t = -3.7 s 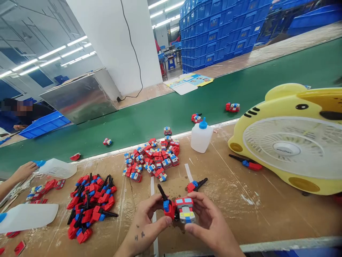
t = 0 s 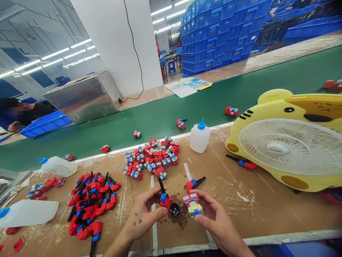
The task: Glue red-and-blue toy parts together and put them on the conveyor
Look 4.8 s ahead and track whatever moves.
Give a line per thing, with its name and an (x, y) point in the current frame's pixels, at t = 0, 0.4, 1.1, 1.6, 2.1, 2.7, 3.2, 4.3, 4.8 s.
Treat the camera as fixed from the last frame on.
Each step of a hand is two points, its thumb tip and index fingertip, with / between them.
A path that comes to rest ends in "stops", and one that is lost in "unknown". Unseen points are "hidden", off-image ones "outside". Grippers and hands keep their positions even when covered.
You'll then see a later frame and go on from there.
red-and-blue toy arm with black barrel: (165, 198) (168, 187) (171, 119) hidden hidden (190, 119) stops
red-and-blue toy robot torso: (193, 205) (181, 196) (172, 125) hidden hidden (190, 122) stops
red-and-blue toy arm with black barrel: hidden hidden hidden hidden (93, 232) (119, 231) (129, 215) (167, 202) (160, 178)
red-and-blue toy robot torso: hidden hidden hidden hidden (154, 131) (177, 188) (200, 200) (189, 210) (171, 186)
left hand: (167, 210)/(166, 191) (167, 195)/(168, 184) (172, 122)/(170, 119) (160, 127)/(159, 122) (89, 235)/(92, 227) (118, 237)/(124, 219) (122, 225)/(129, 214) (169, 212)/(173, 194) (167, 190)/(160, 171)
right hand: (197, 215)/(193, 192) (177, 206)/(179, 187) (183, 163)/(188, 148) (156, 126)/(153, 123) (145, 124)/(149, 129) (169, 204)/(165, 183) (199, 212)/(196, 192) (191, 223)/(189, 199) (171, 194)/(166, 179)

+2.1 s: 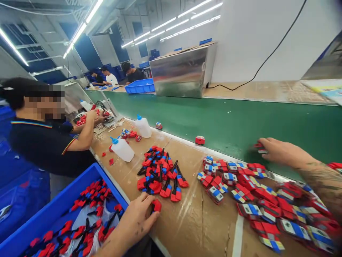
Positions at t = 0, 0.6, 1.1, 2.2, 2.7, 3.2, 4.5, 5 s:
red-and-blue toy arm with black barrel: (156, 206) outside outside hidden outside outside hidden hidden
red-and-blue toy robot torso: (261, 148) outside hidden hidden hidden outside hidden hidden
red-and-blue toy arm with black barrel: hidden hidden hidden hidden hidden hidden (187, 178) (198, 217)
red-and-blue toy robot torso: hidden hidden hidden hidden hidden hidden (307, 165) outside
left hand: (155, 210)/(157, 203) (184, 249)/(195, 237) (184, 233)/(193, 227) outside outside outside (188, 187)/(190, 184) (191, 220)/(213, 218)
right hand: (260, 133)/(262, 144) outside unknown

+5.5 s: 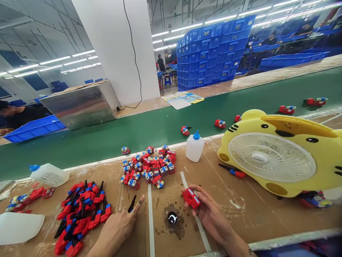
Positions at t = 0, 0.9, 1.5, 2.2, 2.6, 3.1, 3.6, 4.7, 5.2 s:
red-and-blue toy arm with black barrel: (131, 207) (178, 223) (173, 208) (164, 130) (171, 129) (193, 128) stops
red-and-blue toy robot torso: (191, 198) (210, 217) (185, 214) (167, 140) (178, 136) (192, 130) stops
red-and-blue toy arm with black barrel: hidden hidden hidden hidden hidden hidden (105, 204) (177, 222) (166, 201)
red-and-blue toy robot torso: hidden hidden hidden hidden hidden (150, 148) (154, 147) (204, 215) (179, 208)
left hand: (129, 218)/(141, 198) (174, 232)/(175, 233) (173, 221)/(171, 205) (171, 145)/(164, 131) (175, 136)/(173, 133) (109, 179)/(112, 174) (111, 212)/(113, 209) (174, 229)/(180, 232) (169, 211)/(169, 195)
right hand: (197, 193)/(191, 189) (217, 226)/(204, 206) (183, 231)/(183, 209) (174, 168)/(176, 152) (178, 166)/(176, 161) (146, 145)/(146, 144) (151, 151)/(151, 145) (205, 222)/(201, 201) (178, 220)/(180, 195)

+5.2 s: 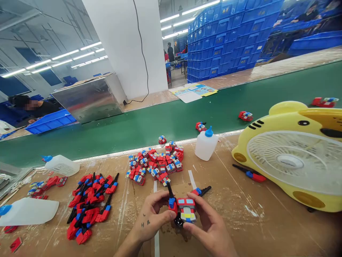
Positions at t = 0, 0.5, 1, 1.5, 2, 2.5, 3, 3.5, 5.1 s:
red-and-blue toy arm with black barrel: (172, 203) (162, 173) (154, 130) (219, 121) stops
red-and-blue toy robot torso: (186, 210) (170, 183) (155, 138) (166, 137) stops
red-and-blue toy arm with black barrel: hidden hidden hidden hidden (109, 187) (179, 235) (172, 210) (171, 188) (196, 125)
red-and-blue toy robot torso: hidden hidden hidden (166, 135) (176, 209) (210, 229) (202, 225) (180, 200) (195, 128)
left hand: (176, 213)/(175, 195) (177, 183)/(160, 165) (161, 133)/(159, 131) (130, 151)/(129, 148) (114, 192)/(116, 184) (174, 232)/(188, 235) (174, 220)/(176, 201) (179, 206)/(172, 182) (116, 174)/(114, 171)
right hand: (185, 223)/(187, 196) (173, 192)/(172, 176) (167, 133)/(169, 130) (164, 137)/(165, 133) (190, 205)/(177, 189) (217, 235)/(206, 208) (200, 235)/(197, 205) (185, 210)/(177, 192) (204, 173)/(193, 172)

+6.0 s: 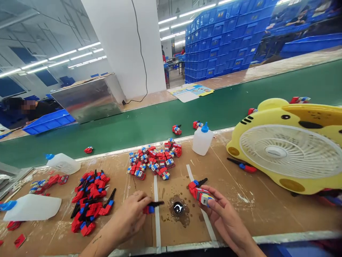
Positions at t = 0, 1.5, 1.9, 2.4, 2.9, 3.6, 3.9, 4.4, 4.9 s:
red-and-blue toy arm with black barrel: (151, 208) (156, 151) (168, 125) (179, 127) stops
red-and-blue toy robot torso: (204, 198) (164, 161) (172, 144) (179, 130) stops
red-and-blue toy arm with black barrel: (108, 206) (108, 206) (108, 206) (108, 206) (118, 200) (180, 216) (180, 214) (169, 193) (164, 157)
red-and-blue toy robot torso: hidden hidden (171, 170) (206, 180) (208, 189) (212, 206) (205, 204) (189, 198) (170, 168)
left hand: (142, 212)/(154, 206) (169, 158)/(158, 148) (171, 128)/(169, 126) (151, 143)/(149, 138) (116, 210)/(121, 203) (181, 221)/(182, 221) (180, 218)/(184, 221) (172, 199)/(171, 187) (178, 162)/(163, 148)
right hand: (207, 197)/(203, 186) (169, 170)/(168, 153) (177, 169)/(173, 165) (199, 173)/(195, 167) unknown

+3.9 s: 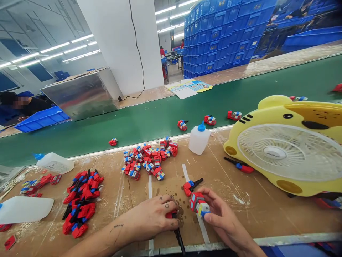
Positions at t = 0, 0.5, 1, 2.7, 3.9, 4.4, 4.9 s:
red-and-blue toy arm with black barrel: (173, 217) (162, 195) (158, 157) (189, 122) stops
red-and-blue toy robot torso: (199, 204) (184, 198) (166, 167) (188, 125) stops
red-and-blue toy arm with black barrel: hidden hidden hidden (108, 176) (171, 217) (163, 199) (150, 159)
red-and-blue toy robot torso: hidden hidden hidden hidden (203, 202) (182, 205) (157, 167)
left hand: (172, 222)/(176, 224) (164, 204)/(164, 189) (171, 163)/(157, 148) (109, 177)/(107, 176) (174, 223)/(177, 222) (164, 207)/(165, 190) (166, 167)/(153, 152)
right hand: (207, 214)/(198, 191) (183, 210)/(183, 188) (166, 171)/(167, 158) unknown

